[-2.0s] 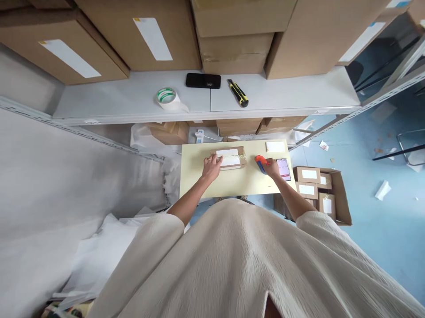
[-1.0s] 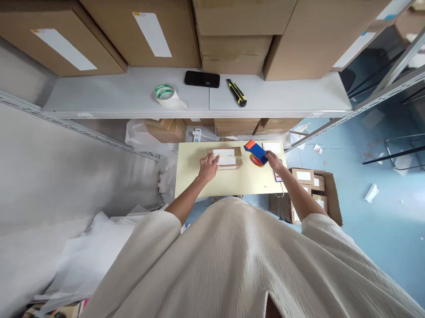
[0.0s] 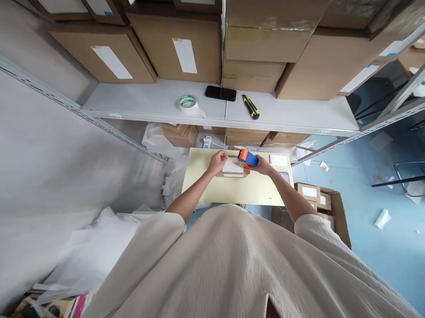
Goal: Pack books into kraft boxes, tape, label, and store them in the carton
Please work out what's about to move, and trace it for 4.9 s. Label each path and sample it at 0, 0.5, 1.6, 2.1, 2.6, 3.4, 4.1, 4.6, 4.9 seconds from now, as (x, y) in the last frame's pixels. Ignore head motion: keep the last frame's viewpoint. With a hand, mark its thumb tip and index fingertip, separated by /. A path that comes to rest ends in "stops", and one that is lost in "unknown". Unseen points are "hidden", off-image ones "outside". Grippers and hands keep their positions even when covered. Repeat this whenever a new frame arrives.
orange and blue tape dispenser: (248, 159) (248, 160) (241, 158) (240, 158) (241, 159) (240, 159) (266, 163) (261, 167) (254, 167)
left hand: (227, 157)/(229, 155) (238, 156)/(235, 151) (209, 163)/(201, 159) (214, 166)/(208, 162) (217, 166)/(213, 161) (225, 171)/(228, 155) (222, 172)/(224, 157) stops
right hand: (247, 168)/(253, 161) (246, 169)/(253, 162) (246, 166)/(248, 158) (244, 166)/(248, 157) (244, 166)/(247, 158) (247, 166)/(246, 159) (276, 168)/(274, 161) (272, 172)/(268, 166) (263, 173)/(260, 166)

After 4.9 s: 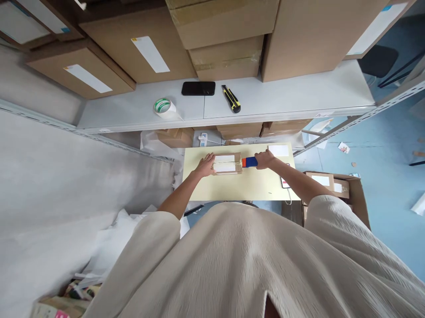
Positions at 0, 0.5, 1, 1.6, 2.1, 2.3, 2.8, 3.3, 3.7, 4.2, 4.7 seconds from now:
orange and blue tape dispenser: (250, 162) (248, 161) (251, 166) (263, 166) (267, 169) (267, 169) (267, 169) (267, 169) (264, 170) (262, 168) (261, 165)
left hand: (217, 172)/(217, 156) (217, 172)/(217, 156) (218, 173)/(217, 155) (215, 172)/(216, 160) (210, 177)/(210, 168) (211, 178)/(210, 169) (212, 178)/(212, 166) (218, 181)/(219, 167) (217, 176)/(218, 167) (231, 177)/(231, 168) (237, 176)/(237, 167)
right hand: (258, 168)/(256, 161) (251, 168)/(249, 160) (252, 173)/(253, 165) (263, 173)/(264, 170) (248, 172)/(246, 169) (244, 173)/(243, 171) (235, 172)/(232, 167) (249, 178)/(248, 173) (264, 178)/(264, 171) (260, 176)/(261, 171) (267, 168)/(267, 167)

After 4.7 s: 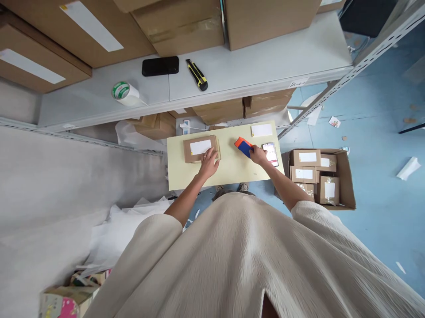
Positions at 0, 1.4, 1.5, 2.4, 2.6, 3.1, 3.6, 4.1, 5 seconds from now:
orange and blue tape dispenser: (246, 148) (234, 151) (237, 152) (230, 169) (228, 170) (226, 171) (227, 171) (231, 163) (241, 162)
left hand: (218, 161)/(219, 153) (220, 146)/(215, 139) (219, 144)/(213, 136) (224, 145)/(227, 139) (223, 146)/(225, 138) (220, 149)/(223, 148) (211, 161)/(220, 147) (215, 155)/(216, 138) (215, 139)/(204, 129)
right hand: (250, 150)/(250, 149) (233, 162)/(240, 154) (237, 164)/(244, 155) (230, 177)/(234, 173) (228, 178)/(232, 175) (226, 178)/(229, 175) (226, 178)/(230, 175) (229, 169)/(233, 167) (241, 167)/(243, 167)

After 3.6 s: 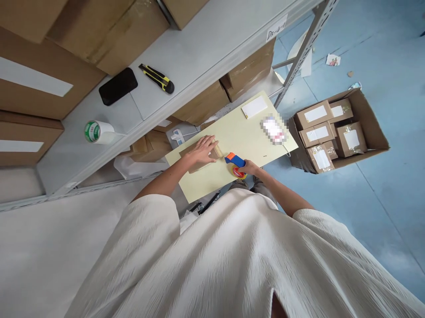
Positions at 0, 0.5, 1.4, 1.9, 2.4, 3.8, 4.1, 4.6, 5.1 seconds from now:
small kraft box with white labels: (201, 153) (203, 152) (204, 149) stops
orange and blue tape dispenser: (236, 163) (236, 155) (246, 149) (246, 157) (245, 156) (244, 161) (244, 151) (242, 149) (246, 154)
left hand: (216, 161)/(219, 143) (217, 154)/(210, 136) (210, 137)/(195, 132) (204, 136)/(190, 135) (223, 152)/(216, 137) (223, 158)/(218, 141) (224, 148)/(217, 133) (224, 141)/(213, 130) (208, 130)/(196, 132)
right hand: (237, 172)/(240, 167) (237, 162)/(240, 158) (248, 156)/(250, 154) (248, 162)/(249, 160) (247, 161)/(248, 159) (247, 168)/(246, 164) (245, 157)/(247, 156) (244, 155)/(245, 154) unknown

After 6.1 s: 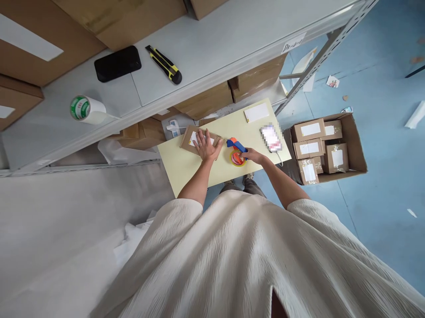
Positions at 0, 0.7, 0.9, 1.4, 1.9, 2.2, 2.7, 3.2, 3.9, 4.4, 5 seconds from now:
small kraft box with white labels: (202, 142) (202, 147) (203, 148) (204, 148) (204, 148) (204, 148) (204, 147) (205, 150) stops
orange and blue tape dispenser: (236, 150) (239, 153) (238, 152) (239, 154) (238, 150) (238, 147) (246, 148) (241, 136) (222, 92) (205, 48) (206, 50)
left hand: (220, 141)/(206, 129) (217, 134)/(204, 128) (215, 136)/(203, 128) (221, 143)/(212, 132) (220, 144)/(212, 132) (220, 143)/(213, 132) (220, 142)/(213, 131) (215, 144)/(205, 133) (201, 163)/(197, 152) (202, 165)/(200, 155) (202, 165)/(195, 154)
right hand: (239, 157)/(240, 155) (242, 160)/(242, 157) (241, 160)/(241, 156) (242, 160)/(241, 156) (243, 156)/(241, 150) (238, 151)/(239, 145) (247, 152)/(251, 148) (244, 140)/(247, 137) (232, 107)/(230, 91) (210, 57)/(204, 32) (220, 149)/(223, 139)

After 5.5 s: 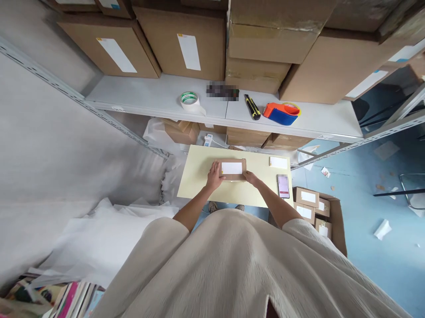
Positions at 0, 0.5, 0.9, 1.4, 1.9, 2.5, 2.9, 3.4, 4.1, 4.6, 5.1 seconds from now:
small kraft box with white labels: (232, 170) (233, 169) (230, 163) (229, 168) (228, 168) (227, 167) (224, 165) stops
white label sheet: (279, 163) (279, 163) (279, 163) (279, 163) (279, 163) (279, 163) (279, 163) (279, 163) (279, 163) (277, 158) (272, 156)
left hand: (224, 177)/(219, 163) (223, 171)/(217, 158) (215, 160)/(210, 153) (212, 173)/(219, 164) (212, 174)/(221, 166) (220, 171)/(227, 166) (246, 174)/(253, 173) (264, 177)/(268, 175) (264, 179)/(266, 176) (270, 169)/(273, 166) unknown
right hand: (240, 172)/(243, 175) (240, 169)/(245, 160) (242, 160)/(247, 158) (241, 171)/(244, 165) (240, 173)/(237, 169) (254, 176)/(250, 172) (270, 177)/(267, 175) (284, 173)/(282, 168) (281, 168)/(277, 163) (284, 165)/(279, 161) (275, 160)/(274, 149)

